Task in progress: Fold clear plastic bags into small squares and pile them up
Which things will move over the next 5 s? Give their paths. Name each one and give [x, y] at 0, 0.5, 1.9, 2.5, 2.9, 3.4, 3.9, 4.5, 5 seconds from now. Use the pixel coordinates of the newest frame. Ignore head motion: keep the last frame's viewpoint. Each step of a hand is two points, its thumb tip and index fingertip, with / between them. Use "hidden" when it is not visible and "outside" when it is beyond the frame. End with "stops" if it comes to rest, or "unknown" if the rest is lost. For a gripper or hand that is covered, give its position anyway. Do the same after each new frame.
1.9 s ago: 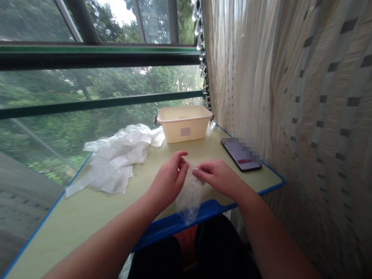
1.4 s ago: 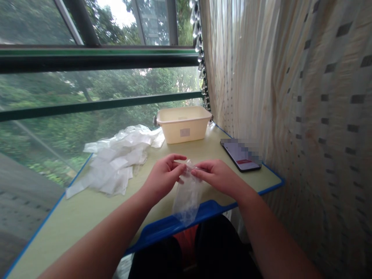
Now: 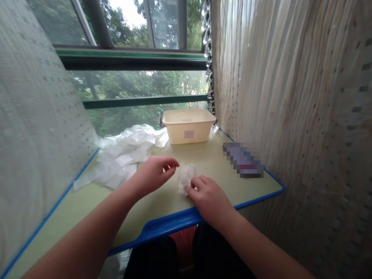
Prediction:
clear plastic glove: [187, 179] [189, 182] [189, 186] [182, 175] [174, 179] [176, 168] [159, 151] [159, 156] [159, 146]
left hand: [176, 171]/[179, 171] [183, 201]/[187, 198] [191, 195]/[188, 169] [181, 178]/[185, 175] [180, 165]/[184, 162] [177, 167]/[180, 158] [154, 149]/[161, 155] [154, 151]/[152, 148] [151, 146]/[149, 147]
right hand: [190, 194]/[187, 190] [192, 201]/[186, 189] [186, 175]/[185, 175] [185, 176]/[182, 170] [179, 180]/[175, 184] [180, 174]/[177, 172] [165, 150]/[170, 151] [161, 156]/[160, 156] [166, 153]/[167, 153]

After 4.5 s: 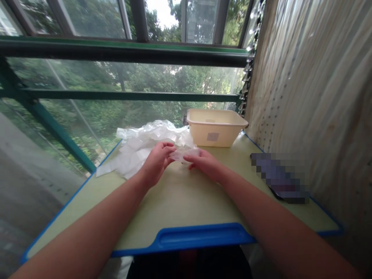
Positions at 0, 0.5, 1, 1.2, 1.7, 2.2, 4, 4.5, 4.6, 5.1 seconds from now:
clear plastic glove: [182, 156] [183, 145] [189, 161] [186, 167] [189, 164] [190, 190] [201, 173] [184, 146] [186, 149] [196, 176]
left hand: [178, 149]/[175, 146] [175, 143]/[172, 144] [188, 164]/[187, 161] [176, 170]/[183, 160] [189, 162]/[187, 165] [187, 166]/[190, 152] [197, 174]/[199, 148] [184, 152]/[167, 124] [173, 143]/[152, 120] [178, 155]/[179, 160]
right hand: [184, 157]/[182, 155] [190, 154]/[190, 154] [190, 149]/[191, 157] [187, 162]/[188, 152] [188, 176]/[187, 176] [189, 155]/[182, 161] [189, 150]/[189, 156] [193, 149]/[188, 148] [197, 148]/[191, 146] [208, 149]/[200, 150]

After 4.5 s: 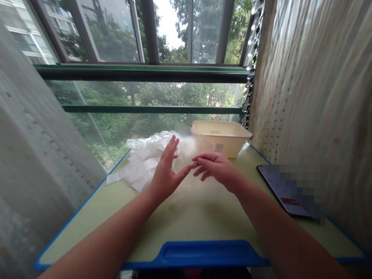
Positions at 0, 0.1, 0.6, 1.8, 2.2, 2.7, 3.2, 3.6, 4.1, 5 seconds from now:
clear plastic glove: [189, 159] [191, 161] [201, 189] [195, 189] [195, 191] [200, 202] stops
left hand: [189, 165]/[174, 138] [179, 156]/[161, 134] [184, 167]/[185, 172] [181, 166]/[178, 165] [184, 169]/[182, 168] [175, 205]/[161, 202] [171, 202]/[166, 201] [180, 195]/[180, 196] [177, 188]/[176, 190] [189, 180]/[185, 182]
right hand: [198, 162]/[193, 160] [202, 160]/[195, 158] [213, 161]/[204, 162] [211, 158]/[209, 158] [211, 152]/[210, 155] [224, 197]/[241, 197] [230, 194]/[232, 193] [223, 184]/[221, 183] [228, 188]/[225, 188] [202, 177]/[206, 178]

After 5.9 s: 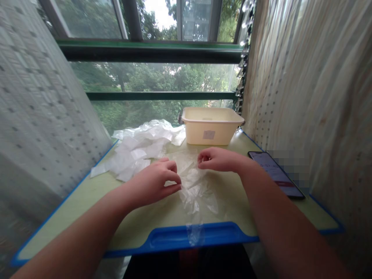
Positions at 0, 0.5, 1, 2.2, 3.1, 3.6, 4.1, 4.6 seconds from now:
clear plastic glove: [194, 186] [192, 184] [194, 187] [191, 183] [189, 190] [183, 190] [180, 183] [185, 174]
left hand: [181, 186]/[180, 189] [175, 163]/[170, 172] [168, 172]/[176, 170] [180, 188]/[182, 178] [180, 187]/[181, 176] [168, 174]/[177, 169] [160, 172]/[169, 169] [157, 185]/[169, 177]
right hand: [202, 169]/[200, 167] [225, 217]/[207, 197] [231, 248]/[209, 225] [192, 171]/[191, 173] [206, 187]/[194, 186] [198, 188]/[194, 189] [198, 184]/[191, 187] [199, 174]/[197, 175]

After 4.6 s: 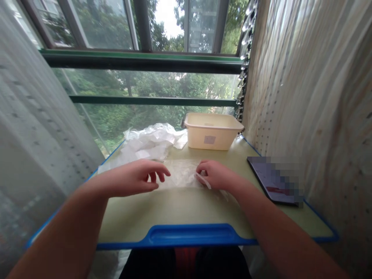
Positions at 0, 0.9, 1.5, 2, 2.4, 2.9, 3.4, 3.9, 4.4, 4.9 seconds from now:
clear plastic glove: [185, 176] [192, 185] [181, 187] [181, 187] [177, 190] [180, 189] [178, 192] [176, 191] [175, 196] [176, 198]
left hand: [159, 184]/[170, 177] [189, 202]/[190, 182] [186, 170]/[183, 177] [183, 170]/[182, 175] [183, 170]/[181, 174] [186, 171]/[186, 169] [175, 191]/[181, 166] [180, 181]/[183, 169] [185, 187]/[188, 170] [185, 173]/[192, 165]
right hand: [198, 176]/[197, 177] [191, 186]/[185, 179] [197, 187]/[191, 184] [195, 182]/[190, 181] [197, 188]/[186, 186] [197, 177]/[197, 175] [198, 185]/[189, 182] [202, 184]/[201, 179] [202, 178]/[193, 176] [195, 175]/[197, 173]

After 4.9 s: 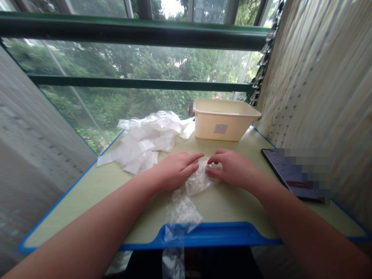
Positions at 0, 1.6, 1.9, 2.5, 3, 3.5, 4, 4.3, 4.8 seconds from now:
left hand: [198, 166]/[205, 157] [192, 167]/[200, 169] [194, 169]/[201, 169] [196, 170]/[201, 170] [196, 168]/[200, 168] [194, 166]/[197, 167] [202, 172]/[210, 166] [205, 172]/[208, 164] [207, 176]/[208, 172]
right hand: [208, 168]/[209, 166] [214, 189]/[201, 190] [215, 185]/[207, 187] [215, 187]/[215, 189] [215, 187]/[217, 193] [218, 164]/[223, 162] [218, 169]/[224, 171] [225, 169]/[223, 165] [224, 170]/[227, 171]

